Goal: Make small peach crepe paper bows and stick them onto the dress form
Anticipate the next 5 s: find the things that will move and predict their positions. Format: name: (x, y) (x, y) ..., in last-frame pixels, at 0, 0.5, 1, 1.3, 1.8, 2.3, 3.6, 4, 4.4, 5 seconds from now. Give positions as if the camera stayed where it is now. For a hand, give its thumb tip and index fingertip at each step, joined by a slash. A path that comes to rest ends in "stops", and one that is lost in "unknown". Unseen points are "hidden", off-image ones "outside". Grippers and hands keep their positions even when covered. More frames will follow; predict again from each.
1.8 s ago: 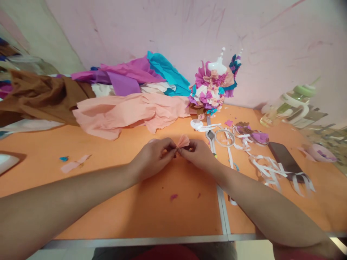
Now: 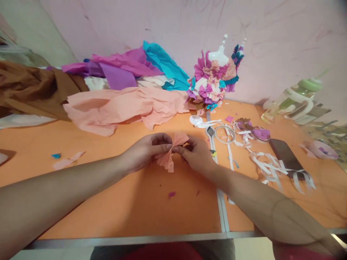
small peach crepe paper bow: (172, 149) (178, 147) (177, 147) (177, 146) (177, 146) (180, 147) (168, 128) (150, 135) stops
white tape roll: (224, 134) (224, 134) (224, 134) (224, 134) (224, 134) (224, 134) (224, 134) (206, 141) (179, 150) (180, 137)
long white tape backing strip: (230, 156) (230, 156) (230, 156) (230, 156) (230, 156) (230, 156) hidden hidden (210, 195) (191, 206)
left hand: (173, 146)/(170, 145) (174, 145)/(171, 146) (172, 145)/(172, 147) (173, 148)/(172, 148) (169, 146)/(171, 145) (173, 150)/(176, 148) (161, 133)/(164, 128) (158, 129)/(158, 119) (169, 157)/(180, 157) (169, 148)/(172, 146)
right hand: (172, 148)/(176, 148) (176, 145)/(177, 148) (176, 146)/(178, 146) (176, 147)/(176, 148) (177, 145)/(177, 143) (176, 145)/(178, 146) (201, 136)/(199, 131) (213, 141)/(214, 141) (190, 142)/(186, 149) (194, 132)/(194, 126)

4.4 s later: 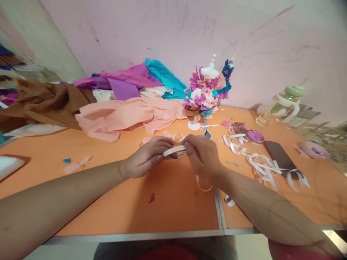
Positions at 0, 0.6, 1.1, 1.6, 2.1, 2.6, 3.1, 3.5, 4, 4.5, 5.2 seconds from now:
white tape roll: (176, 149) (177, 140) (179, 149) (162, 135) (158, 136) (169, 145) (169, 150) (165, 142) (165, 141) (169, 144) (171, 144)
black and yellow thread snips: (189, 153) (189, 153) (189, 153) (189, 153) (189, 153) (189, 153) (189, 153) (192, 153) (183, 141) (178, 143) (176, 146)
long white tape backing strip: (204, 188) (188, 200) (196, 201) (194, 196) (188, 199) (175, 187) stops
left hand: (168, 157)/(178, 158) (168, 149)/(170, 148) (172, 175)/(178, 159) (168, 141)/(172, 143) (167, 143)/(173, 136) (175, 158)/(176, 162) (171, 153)/(172, 141) (166, 143)/(169, 135) (163, 139)/(166, 130) (169, 147)/(172, 137) (171, 149)/(174, 139)
right hand: (186, 144)/(183, 150) (190, 135)/(190, 130) (188, 138)/(181, 138) (182, 148)/(179, 146) (174, 165)/(170, 163) (180, 144)/(179, 141) (188, 142)/(186, 143) (193, 153)/(199, 151) (181, 144)/(183, 139) (179, 145)/(181, 149) (176, 147)/(178, 151)

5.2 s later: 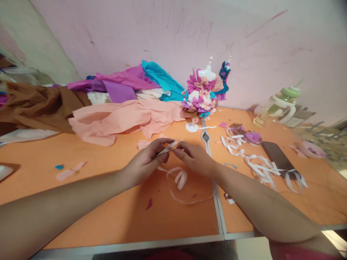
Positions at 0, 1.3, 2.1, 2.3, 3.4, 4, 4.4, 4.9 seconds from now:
small peach crepe paper bow: (146, 144) (146, 144) (146, 144) (146, 144) (157, 141) (162, 149) (169, 155) (169, 156)
white tape roll: (169, 148) hidden (218, 132) (220, 135) stops
black and yellow thread snips: (173, 150) (198, 145) (216, 142) (219, 141) stops
left hand: (169, 153)/(172, 142) (160, 148)/(159, 128) (167, 158)/(167, 131) (169, 167)/(175, 139) (154, 141)/(153, 139) (160, 149)/(159, 150) (168, 155)/(167, 158) (171, 156)/(169, 158)
right hand: (174, 150)/(176, 154) (203, 148)/(203, 143) (208, 137)/(207, 133) (194, 140)/(187, 132) (177, 149)/(177, 146) (170, 161)/(179, 152) (170, 159)/(183, 150) (172, 157)/(184, 150)

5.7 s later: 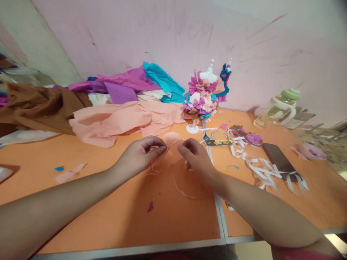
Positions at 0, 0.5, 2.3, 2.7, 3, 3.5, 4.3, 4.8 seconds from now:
small peach crepe paper bow: (168, 147) (171, 150) (182, 167) (177, 169) (178, 169) (176, 168) (186, 159) (186, 148)
right hand: (178, 146)/(183, 150) (173, 153)/(175, 154) (180, 172)/(180, 164) (179, 173)/(177, 166) (179, 171)/(178, 166) (178, 170)/(177, 164) (184, 164)/(185, 159) (184, 154)/(185, 150)

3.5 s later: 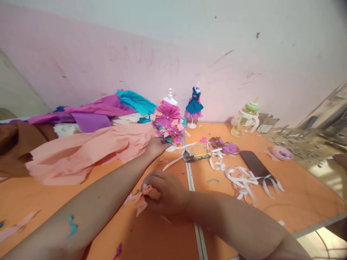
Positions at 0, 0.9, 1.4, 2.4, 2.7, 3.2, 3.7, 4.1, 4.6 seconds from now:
small peach crepe paper bow: (139, 199) (151, 186) (155, 172) (148, 176) (150, 174) (149, 174) (150, 171) stops
right hand: (147, 199)/(145, 192) (153, 190)/(154, 185) (155, 178)/(155, 175) (147, 180)/(157, 169) (150, 175)/(157, 169) (151, 176)/(153, 174) (152, 175)/(151, 170) (155, 173)/(152, 171) (154, 174)/(152, 172)

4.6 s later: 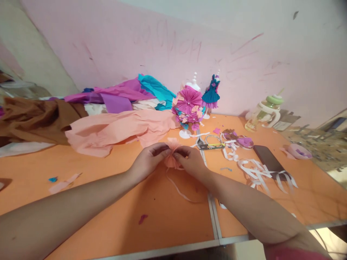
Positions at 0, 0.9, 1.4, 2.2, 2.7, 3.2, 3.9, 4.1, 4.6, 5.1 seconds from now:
left hand: (172, 151)/(173, 150) (173, 154)/(172, 154) (174, 153)/(172, 154) (171, 149)/(169, 154) (171, 150)/(172, 152) (171, 151)/(171, 150) (173, 150)/(173, 150) (173, 152)/(172, 153) (174, 164)/(173, 165) (170, 148)/(170, 149)
right hand: (176, 155)/(172, 154) (175, 154)/(176, 152) (174, 154)/(175, 148) (175, 151)/(173, 152) (175, 152)/(175, 152) (176, 150)/(176, 149) (178, 148)/(179, 151) (180, 146)/(180, 148) (176, 153)/(177, 154) (171, 156)/(172, 155)

